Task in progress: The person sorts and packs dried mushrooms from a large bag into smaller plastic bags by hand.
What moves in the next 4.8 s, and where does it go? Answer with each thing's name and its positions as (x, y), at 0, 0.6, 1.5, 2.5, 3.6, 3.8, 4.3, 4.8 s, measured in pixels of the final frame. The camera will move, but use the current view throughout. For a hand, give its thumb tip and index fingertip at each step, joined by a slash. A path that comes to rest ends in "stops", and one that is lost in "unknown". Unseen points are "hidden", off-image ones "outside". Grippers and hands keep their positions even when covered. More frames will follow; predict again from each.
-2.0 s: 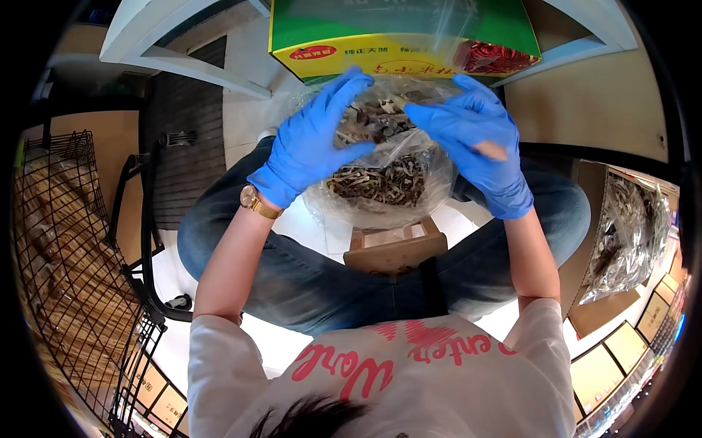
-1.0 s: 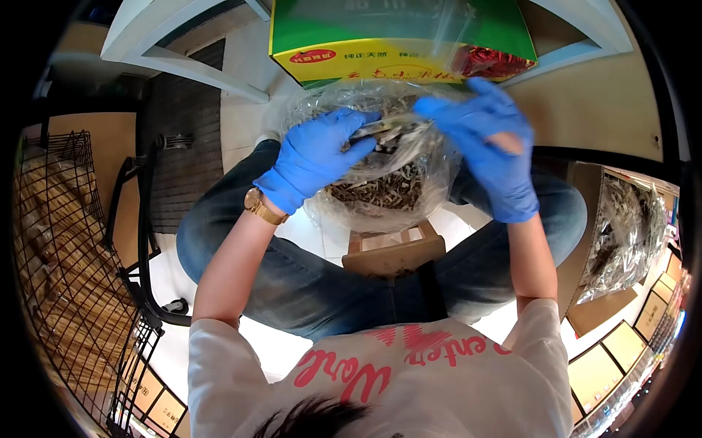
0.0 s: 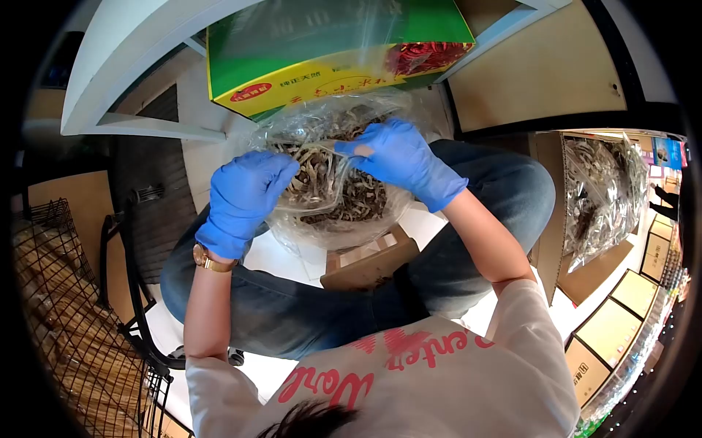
clear zip bag filled with dried mushrooms: (314, 175) (331, 149) (330, 156) (324, 148) (333, 173) (336, 167) (337, 194) (336, 174)
left hand: (292, 169)/(283, 166) (292, 164)/(295, 149) (317, 179)/(309, 153) (283, 162)/(293, 145) (304, 168)/(299, 161) (313, 181)/(309, 172) (324, 200)/(319, 195) (320, 184)/(315, 180)
right hand: (360, 157)/(341, 142) (376, 141)/(374, 130) (363, 142)/(360, 134) (370, 128)/(361, 111) (375, 155)/(360, 138) (372, 152)/(363, 140) (349, 191)/(353, 186) (359, 175)/(359, 168)

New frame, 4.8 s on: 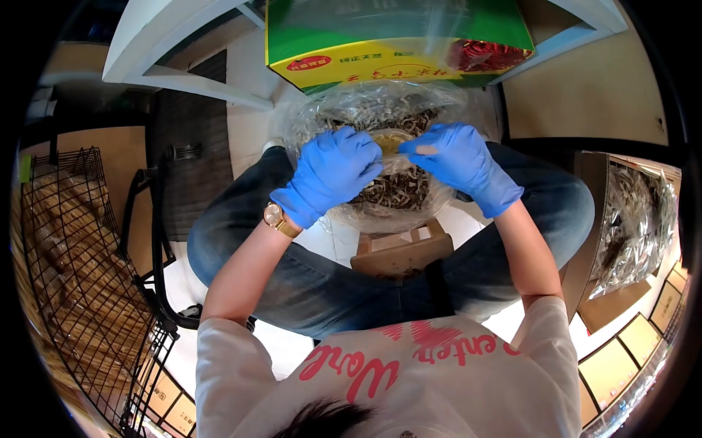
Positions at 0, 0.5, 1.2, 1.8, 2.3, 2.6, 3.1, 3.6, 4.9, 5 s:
clear zip bag filled with dried mushrooms: (392, 155) (391, 176) (389, 157) (414, 142) (407, 150) (405, 150) (399, 143) (394, 136) (404, 143) (381, 139)
left hand: (374, 163)/(370, 157) (381, 178)/(376, 171) (375, 161)/(370, 155) (399, 146)/(390, 139) (394, 153)/(386, 147) (390, 146)/(382, 140) (378, 136)/(373, 131) (367, 129)/(363, 124) (390, 138)/(388, 125) (365, 106)/(365, 94)
right hand: (414, 160)/(415, 153) (399, 178)/(409, 174) (404, 161)/(408, 156) (435, 141)/(442, 137) (418, 149)/(424, 143) (424, 146)/(429, 140) (417, 139)/(413, 130) (426, 129)/(419, 119) (412, 159)/(412, 123) (408, 159)/(409, 129)

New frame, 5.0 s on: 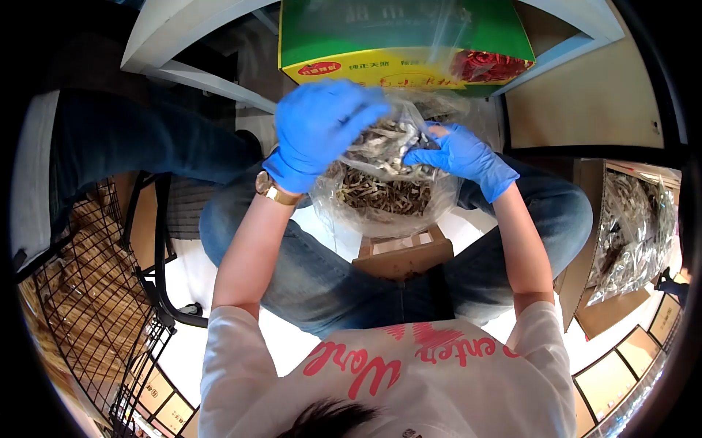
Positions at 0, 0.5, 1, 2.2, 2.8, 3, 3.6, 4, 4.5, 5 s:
clear zip bag filled with dried mushrooms: (386, 140) (405, 88) (591, 167) (637, 229) stops
empty clear zip bag: hidden hidden hidden (389, 24) (375, 20) (389, 21) (360, 59) (344, 110) (362, 142) (389, 143)
left hand: (373, 107)/(373, 96) (325, 82)/(339, 65) (313, 85)/(373, 81) (387, 184)/(389, 169) (382, 171)/(379, 168) (391, 175)/(387, 172) (403, 143)/(378, 110) (399, 142)/(399, 144) (412, 186)/(401, 177) (384, 139)/(359, 149)
right hand: (411, 160)/(413, 133) (452, 125)/(443, 119) (577, 252)/(573, 238) (462, 104)/(456, 72) (431, 65)/(427, 45) (446, 63)/(440, 42) (438, 73)/(423, 77) (401, 142)/(389, 106) (401, 171)/(394, 169) (437, 131)/(435, 126)

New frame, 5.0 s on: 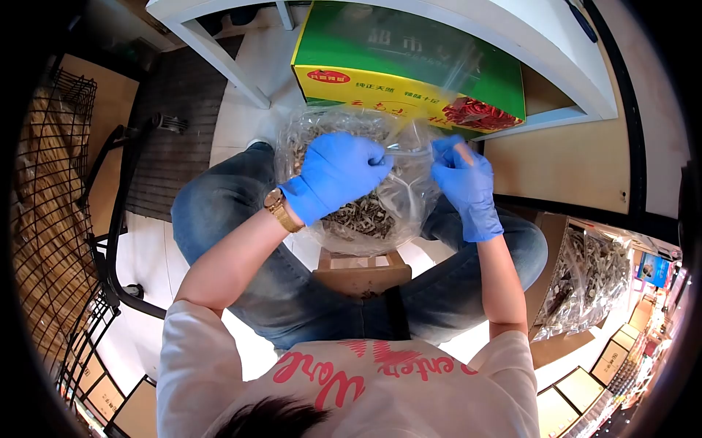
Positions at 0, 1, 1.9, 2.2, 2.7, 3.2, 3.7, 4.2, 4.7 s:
empty clear zip bag: (400, 170) (403, 129) (387, 156) (373, 148) (402, 195) (374, 172) (330, 116) (296, 106) (296, 106)
left hand: (390, 163)/(364, 167) (398, 161)/(379, 164) (423, 257)/(425, 227) (409, 235)/(452, 149) (416, 273)/(460, 254) (358, 167)/(371, 153) (297, 131)/(293, 110) (269, 128)/(262, 111) (274, 130)/(265, 121)
right hand: (433, 166)/(432, 162) (407, 154)/(413, 127) (388, 176)/(392, 132) (382, 200)/(382, 155) (375, 187)/(358, 161) (421, 197)/(404, 189) (377, 197)/(370, 172) (314, 187)/(317, 147) (315, 169)/(320, 142)

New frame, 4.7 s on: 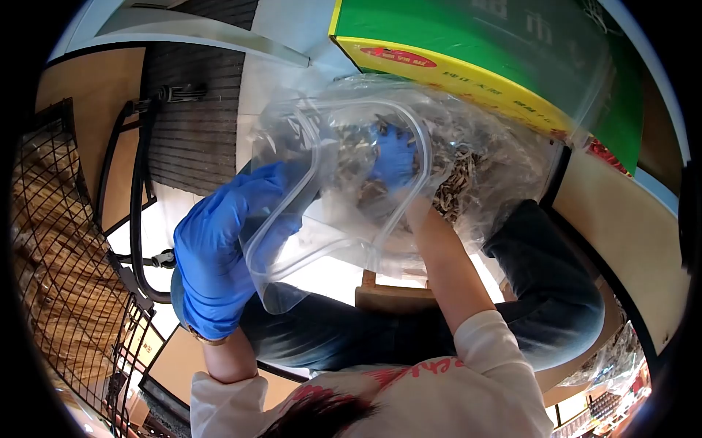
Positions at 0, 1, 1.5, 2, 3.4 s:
empty clear zip bag: (335, 186) (360, 205) (390, 245) (404, 247) (412, 270)
handful of dried mushrooms: hidden hidden (415, 218) (504, 254) (445, 257)
left hand: (296, 222)/(276, 203) (321, 226)/(313, 181) (363, 239)/(367, 216) (365, 233)/(368, 218) (411, 268)/(414, 239)
right hand: (367, 156)/(376, 121) (413, 168)/(413, 167) (420, 214)/(427, 191) (474, 264)/(491, 242) (444, 288)/(434, 264)

